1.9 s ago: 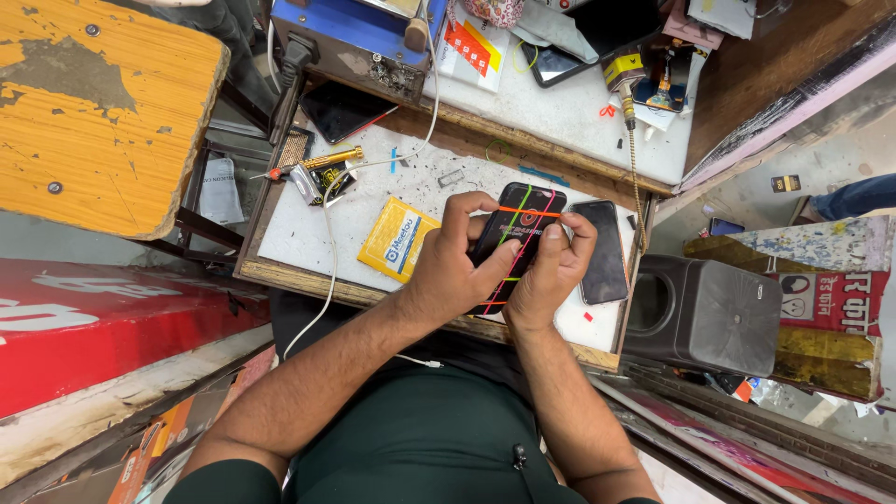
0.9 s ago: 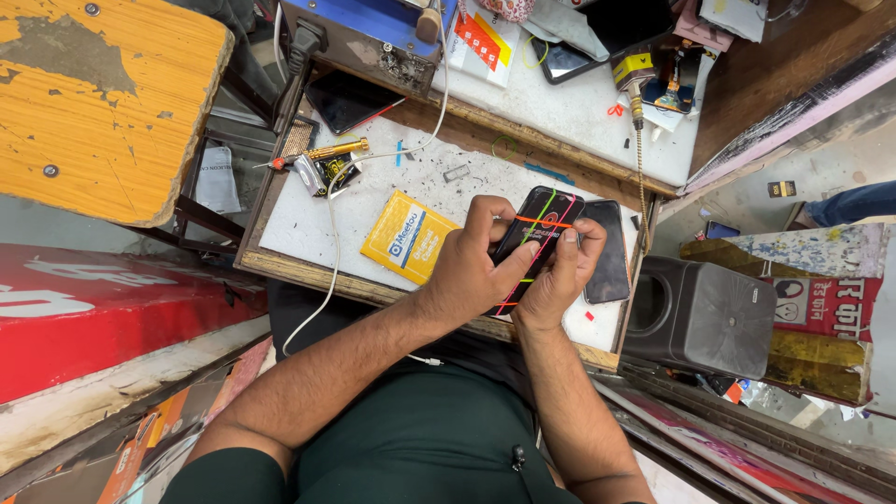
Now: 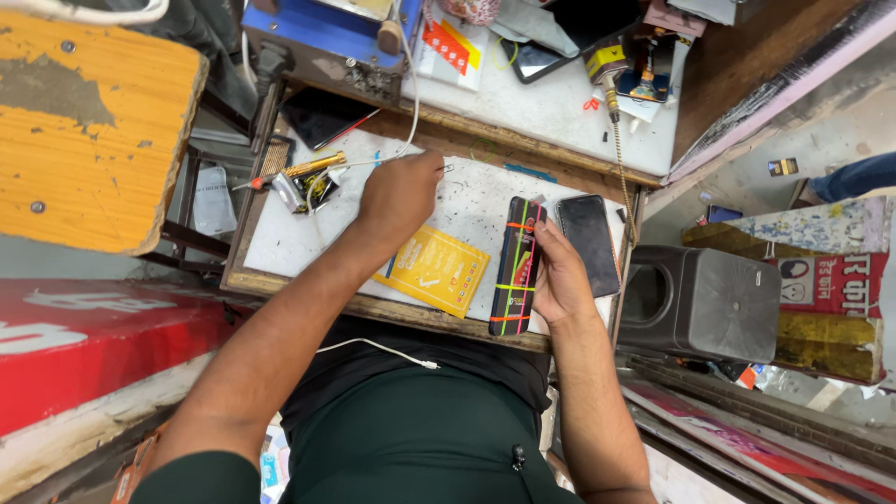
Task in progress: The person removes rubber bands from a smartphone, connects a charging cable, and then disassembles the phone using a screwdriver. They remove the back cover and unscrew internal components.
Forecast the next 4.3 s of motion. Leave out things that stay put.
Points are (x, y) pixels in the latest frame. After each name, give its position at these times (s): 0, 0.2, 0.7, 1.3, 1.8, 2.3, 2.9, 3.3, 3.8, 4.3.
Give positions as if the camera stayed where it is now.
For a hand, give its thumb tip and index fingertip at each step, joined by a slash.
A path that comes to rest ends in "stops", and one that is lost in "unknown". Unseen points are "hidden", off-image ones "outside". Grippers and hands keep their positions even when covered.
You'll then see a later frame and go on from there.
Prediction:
smartphone wrapped in rubber bands: (517, 266) (509, 271) (505, 275) (502, 278) (492, 282) (463, 282) (457, 315) (442, 266) (397, 243) (407, 247)
small SIM tray: (444, 169) (448, 208) (474, 217) (480, 221) hidden hidden hidden hidden hidden hidden
left hand: (449, 170)/(451, 158) (461, 198)/(457, 186) (472, 222)/(479, 206) (462, 227)/(475, 215) (480, 214)/(480, 197) (454, 275)/(472, 249) (451, 309)/(468, 287) (425, 254)/(444, 238) (385, 241)/(395, 213) (404, 252)/(406, 223)
right hand: (538, 221)/(521, 207) (528, 225)/(510, 213) (523, 230)/(506, 218) (520, 232)/(501, 216) (510, 231)/(487, 217) (565, 192)/(514, 204) (503, 217)/(499, 263) (497, 243)/(500, 197) (507, 173)/(504, 159) (501, 158)/(501, 160)

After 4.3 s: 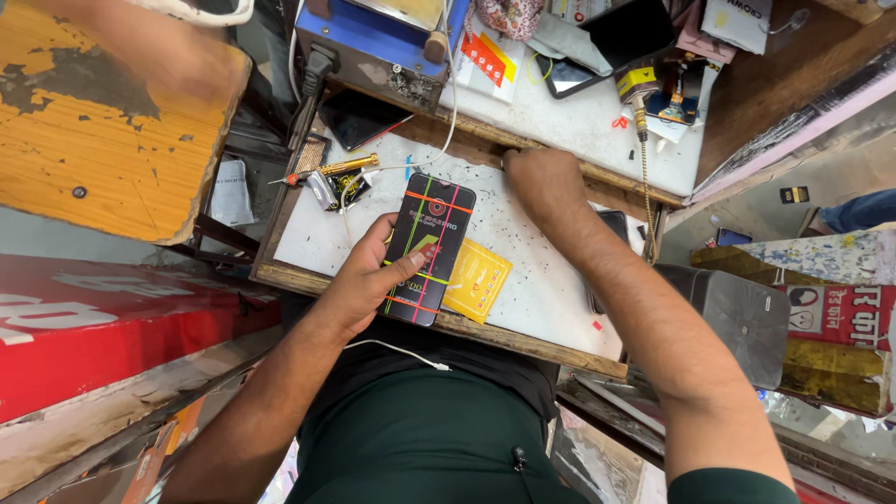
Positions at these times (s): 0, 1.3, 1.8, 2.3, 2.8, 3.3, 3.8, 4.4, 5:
smartphone wrapped in rubber bands: (426, 249) (407, 220) (451, 237) (450, 249) (449, 260) (454, 278) (456, 264) (518, 250) (505, 244)
white charging cable: (364, 342) (364, 342) (364, 342) (364, 342) (364, 342) (364, 342) (364, 342) (364, 342) (297, 353)
green rubber band: (505, 160) (596, 255) (544, 263) (484, 272) (456, 244) (460, 263) (459, 251) (522, 236) (505, 235)
left hand: (423, 255)/(425, 226) (406, 238)/(417, 209) (439, 254)/(446, 230) (443, 295)/(461, 262) (442, 269)/(452, 249) (447, 281)/(458, 263) (450, 274)/(426, 236) (444, 359)/(449, 334) (435, 379)/(441, 368)
right hand: (521, 168)/(520, 170) (604, 254)/(585, 284) (532, 324)/(507, 260) (487, 342)/(475, 286) (491, 266)/(497, 245) (490, 276)/(493, 274) (498, 263)/(500, 228) (558, 242)/(505, 217) (548, 247)/(490, 208)

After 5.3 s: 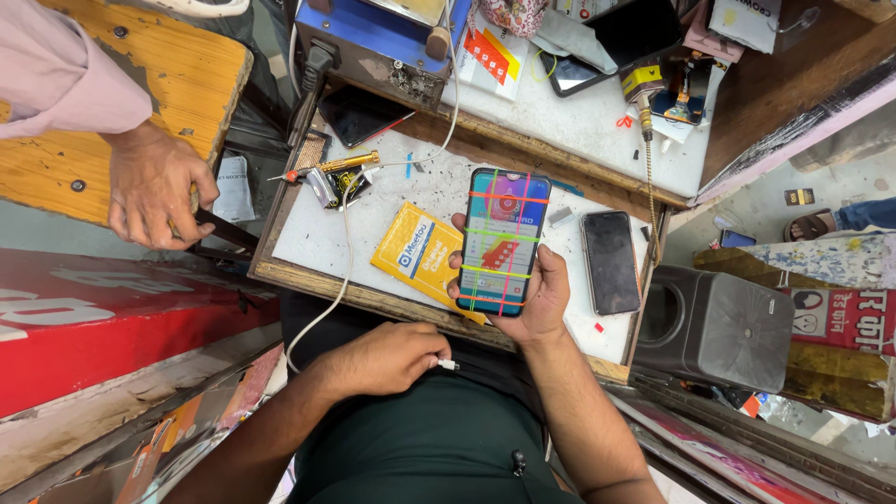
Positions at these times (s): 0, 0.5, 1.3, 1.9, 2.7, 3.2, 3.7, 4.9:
smartphone wrapped in rubber bands: (503, 242) (503, 226) (511, 220) (448, 240) (430, 257) (434, 249) (425, 252) (290, 185)
white charging cable: (294, 347) (305, 352) (329, 352) (189, 301) stops
black and silver glue tube: (339, 186) (339, 186) (339, 186) (348, 183) (535, 129) (537, 106) stops
gold screwdriver: (340, 164) (340, 164) (340, 164) (340, 164) (340, 164) (338, 164) (330, 159) (312, 199)
green rubber band: (503, 234) (510, 218) (525, 213) hidden hidden hidden hidden hidden
left hand: (436, 366)/(444, 360) (456, 333)/(466, 321) (455, 293)/(468, 289) (342, 197)/(327, 169) (533, 137)/(541, 105) (306, 172)/(312, 139) (314, 154)/(313, 148) (331, 225)/(285, 187)
right hand: (546, 243)/(484, 205) (554, 231)/(495, 194) (553, 230)/(519, 187) (487, 244)/(448, 227) (470, 237)/(432, 217) (473, 241)/(431, 220) (476, 241)/(435, 221) (413, 251)/(402, 228)

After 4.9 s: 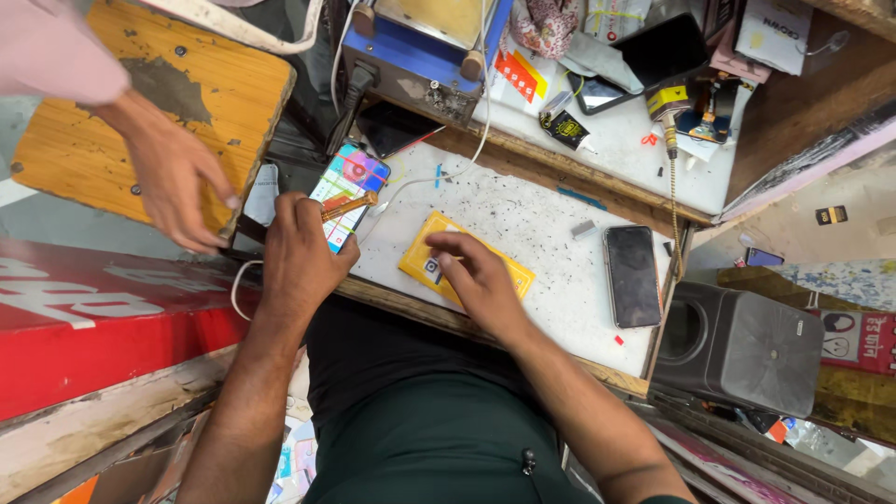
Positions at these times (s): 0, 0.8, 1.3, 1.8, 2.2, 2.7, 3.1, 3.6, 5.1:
gold screwdriver: (346, 207) (405, 208) (422, 188) (433, 134) (430, 127) (533, 285) (651, 239) (693, 184) (693, 186)
purple banknotes: hidden hidden hidden hidden hidden (280, 44) (280, 44) (318, 149) (196, 118)
left hand: (360, 232)/(320, 195) (370, 202)/(369, 199) (409, 166)/(409, 153) (418, 104)/(413, 91) (435, 149)/(413, 130) (504, 274)/(532, 264) (363, 230)/(366, 163) (320, 189)/(321, 168) (204, 125)/(190, 107)
right hand: (437, 259)/(427, 237) (532, 302)/(527, 284) (526, 311)/(516, 295) (532, 323)/(520, 308) (584, 313)/(590, 287) (551, 284)/(551, 260) (663, 260)/(660, 245) (669, 198)/(699, 172) (517, 297)/(515, 292)

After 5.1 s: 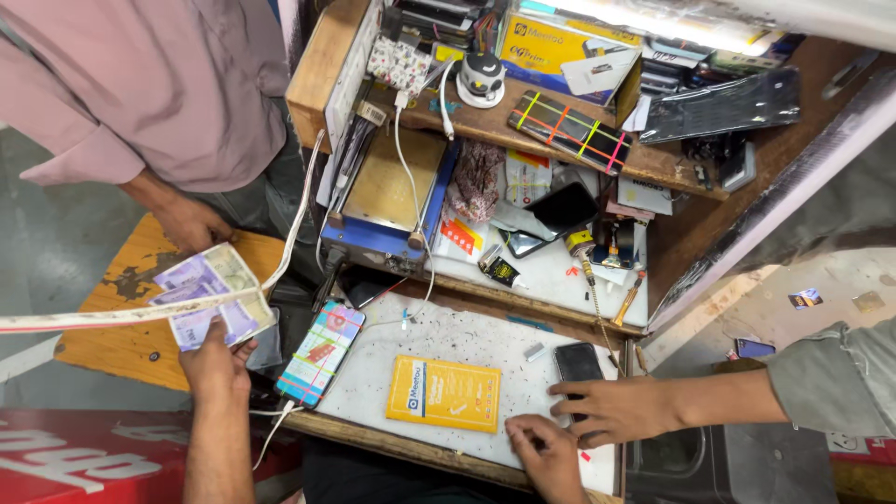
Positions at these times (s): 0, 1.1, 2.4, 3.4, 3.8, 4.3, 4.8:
purple banknotes: (213, 297) (188, 294) stops
black smartphone in dark case: (561, 209) (561, 209) (561, 209) (561, 209) (561, 209) (562, 208) (551, 186)
grey cloth: (521, 221) (521, 221) (521, 221) (521, 221) (518, 218) (524, 176) hidden
left hand: (219, 294)/(208, 280) (170, 308)/(129, 303) (416, 300)/(416, 291) (489, 165)/(491, 141) (505, 206)/(504, 206) (549, 208)/(547, 185) (562, 208)/(564, 138)
right hand: (503, 418)/(501, 412) (548, 404)/(545, 393) (470, 359)/(468, 351) (553, 387)/(545, 407) stops

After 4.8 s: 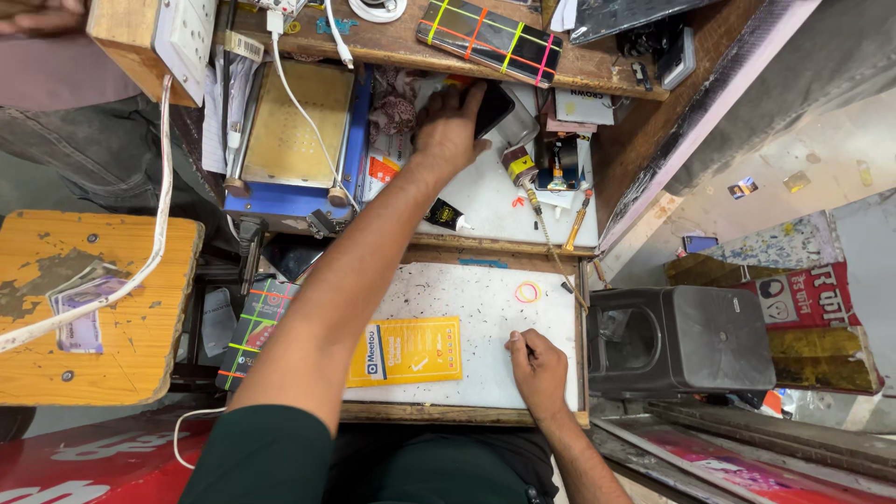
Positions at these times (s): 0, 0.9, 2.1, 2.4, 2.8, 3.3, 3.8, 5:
black and silver glue tube: (445, 216) (445, 216) (445, 216) (443, 213) (445, 309) (374, 382) (414, 321) (426, 326)
black smartphone in dark case: (486, 112) (462, 123) stops
small black glue cap: (567, 287) (567, 287) (567, 287) (567, 287) (567, 287) (535, 306) (502, 326) (485, 333)
left hand: (501, 135)/(493, 54) (106, 319)/(60, 313) (376, 294)/(371, 284) (438, 195)/(423, 184) (430, 283)/(422, 275) (371, 354)/(384, 355) (408, 318)/(409, 305) (427, 328)/(441, 312)
right hand: (510, 324)/(509, 339) (512, 332)/(511, 324) (496, 397)/(500, 369) (503, 382)/(506, 357) (630, 360)/(628, 346) (559, 287)/(557, 275) (504, 327)/(493, 317) (500, 341)/(496, 329)

